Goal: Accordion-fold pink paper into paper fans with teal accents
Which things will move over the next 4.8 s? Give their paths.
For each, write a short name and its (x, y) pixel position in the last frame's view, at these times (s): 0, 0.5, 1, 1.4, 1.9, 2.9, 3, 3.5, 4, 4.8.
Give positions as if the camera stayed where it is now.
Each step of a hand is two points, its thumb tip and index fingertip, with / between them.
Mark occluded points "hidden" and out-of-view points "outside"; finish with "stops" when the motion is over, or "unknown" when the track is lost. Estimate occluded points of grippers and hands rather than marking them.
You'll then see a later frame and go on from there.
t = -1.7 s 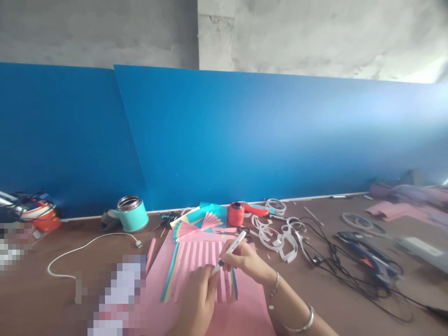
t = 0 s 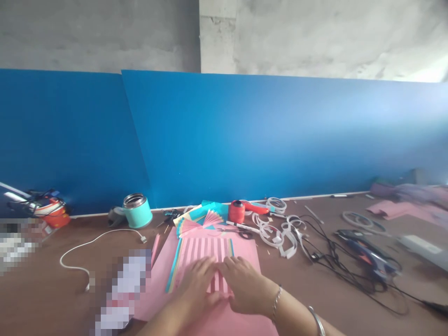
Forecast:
striped pink paper with teal edges: (202, 261) (207, 261) (210, 265) (211, 266) (212, 265) (212, 263) (213, 263) (214, 263) (212, 262) (212, 259)
left hand: (223, 293)/(223, 268) (197, 300)/(209, 281) (172, 308)/(192, 295) (178, 307)/(189, 298) (180, 298)/(187, 298) (176, 297)/(184, 302) (178, 295)/(186, 300) (185, 291)/(192, 295) (187, 286)/(189, 294) (186, 283)/(189, 288)
right hand: (233, 296)/(222, 277) (249, 278)/(238, 276) (252, 280)/(242, 282) (252, 280)/(245, 281) (257, 277)/(248, 276) (249, 275)/(249, 282) (252, 277)/(248, 281) (259, 280)/(246, 275) (255, 280)/(241, 274) (245, 275)/(234, 277)

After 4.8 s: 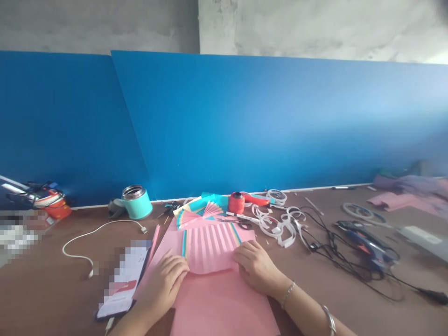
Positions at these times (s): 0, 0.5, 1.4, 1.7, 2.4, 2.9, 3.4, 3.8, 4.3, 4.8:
left hand: (186, 271)/(189, 275) (186, 268)/(185, 277) (192, 272)/(203, 277) (196, 260)/(196, 272) (194, 258)/(191, 267) (194, 261)/(190, 267) (192, 260)/(189, 268) (194, 263)/(219, 260) (191, 272)/(219, 266) (199, 272)/(218, 269)
right hand: (244, 263)/(233, 265) (240, 256)/(242, 266) (235, 261)/(231, 268) (233, 254)/(235, 262) (235, 254)/(241, 260) (233, 254)/(241, 260) (234, 256)/(241, 260) (234, 257)/(242, 260) (245, 255)/(246, 260) (246, 255)/(245, 258)

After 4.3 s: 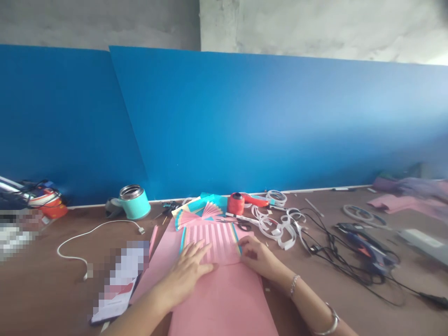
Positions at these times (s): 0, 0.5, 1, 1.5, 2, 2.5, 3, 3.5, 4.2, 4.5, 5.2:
striped pink paper with teal edges: (211, 245) (209, 244) (209, 244) (209, 245) (208, 244) (220, 246) (224, 245) (224, 244) (224, 248) (227, 246) (220, 215)
left hand: (189, 274)/(218, 268) (197, 274)/(217, 271) (225, 277)/(232, 263) (230, 279)/(236, 262) (223, 298)/(220, 268) (236, 303)/(231, 268) (227, 308)/(217, 265) (222, 307)/(209, 265) (198, 287)/(187, 262) (204, 278)/(201, 296) (203, 223)/(210, 216)
right hand: (244, 257)/(245, 262) (245, 258)/(244, 260) (246, 253)/(248, 260) (246, 258)/(240, 259) (250, 272)/(242, 277) (240, 270)/(229, 256) (225, 309)/(218, 259) (224, 309)/(217, 260) (230, 270)/(223, 270) (232, 268)/(232, 274) (235, 239)/(226, 232)

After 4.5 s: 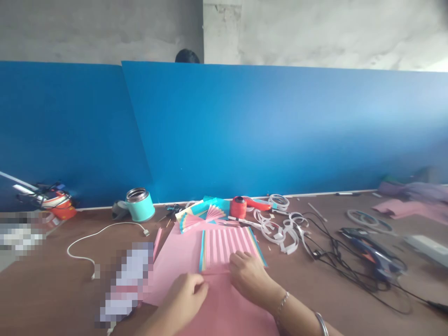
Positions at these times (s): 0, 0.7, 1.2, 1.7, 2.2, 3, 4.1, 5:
striped pink paper with teal edges: (230, 249) (223, 218) (215, 245) (214, 249) (212, 247) (214, 246) (216, 243) (217, 243)
left hand: (206, 281)/(204, 299) (206, 225)/(213, 218) (207, 265)/(211, 274) (209, 266)/(210, 277) (201, 265)/(207, 272) (193, 262)/(198, 271) (179, 261)/(188, 258) (188, 255)/(190, 261)
right hand: (235, 271)/(234, 278) (237, 242)/(228, 234) (237, 262)/(236, 270) (244, 262)/(242, 271) (246, 263)/(241, 268) (245, 257)/(248, 266) stops

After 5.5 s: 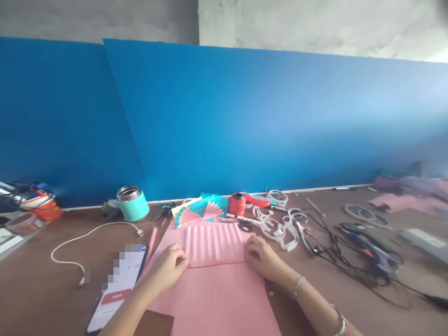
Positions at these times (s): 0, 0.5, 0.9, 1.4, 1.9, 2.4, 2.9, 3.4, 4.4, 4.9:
striped pink paper with teal edges: (215, 245) (216, 244) (216, 243) (214, 242) (214, 243) (213, 243) (213, 239) (197, 216) (215, 249) (215, 249)
left hand: (183, 259)/(182, 268) (180, 257)/(181, 267) (181, 260)/(192, 253) (184, 268)/(212, 262) (176, 276)/(193, 276) (172, 292)/(191, 268) (210, 271)/(212, 270) (204, 232)/(208, 240) (199, 270)/(205, 278) (190, 267)/(195, 278)
right hand: (249, 254)/(252, 262) (250, 253)/(255, 256) (250, 255)/(242, 247) (243, 263)/(225, 261) (256, 267)/(245, 269) (253, 271)/(246, 277) (247, 256)/(245, 262) (245, 261)/(236, 258) (234, 261)/(232, 267) (243, 261)/(242, 268)

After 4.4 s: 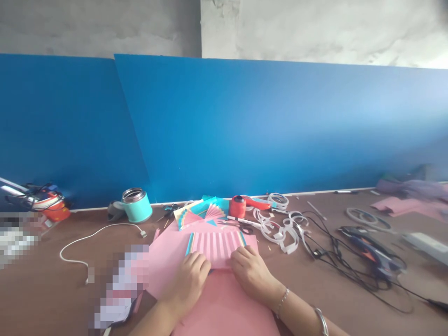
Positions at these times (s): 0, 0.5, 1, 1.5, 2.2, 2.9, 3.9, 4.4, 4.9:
left hand: (200, 271)/(206, 279) (191, 268)/(196, 279) (190, 265)/(192, 275) (190, 265)/(191, 276) (189, 267)/(186, 276) (186, 261)/(185, 270) (186, 275)/(202, 277) (184, 292)/(197, 283) (190, 292)/(199, 276)
right hand: (235, 263)/(232, 269) (244, 263)/(242, 270) (251, 272)/(247, 270) (249, 272)/(247, 270) (248, 260)/(251, 267) (248, 255)/(252, 263) (244, 267)/(232, 268) (244, 273)/(242, 281) (242, 280)/(236, 283)

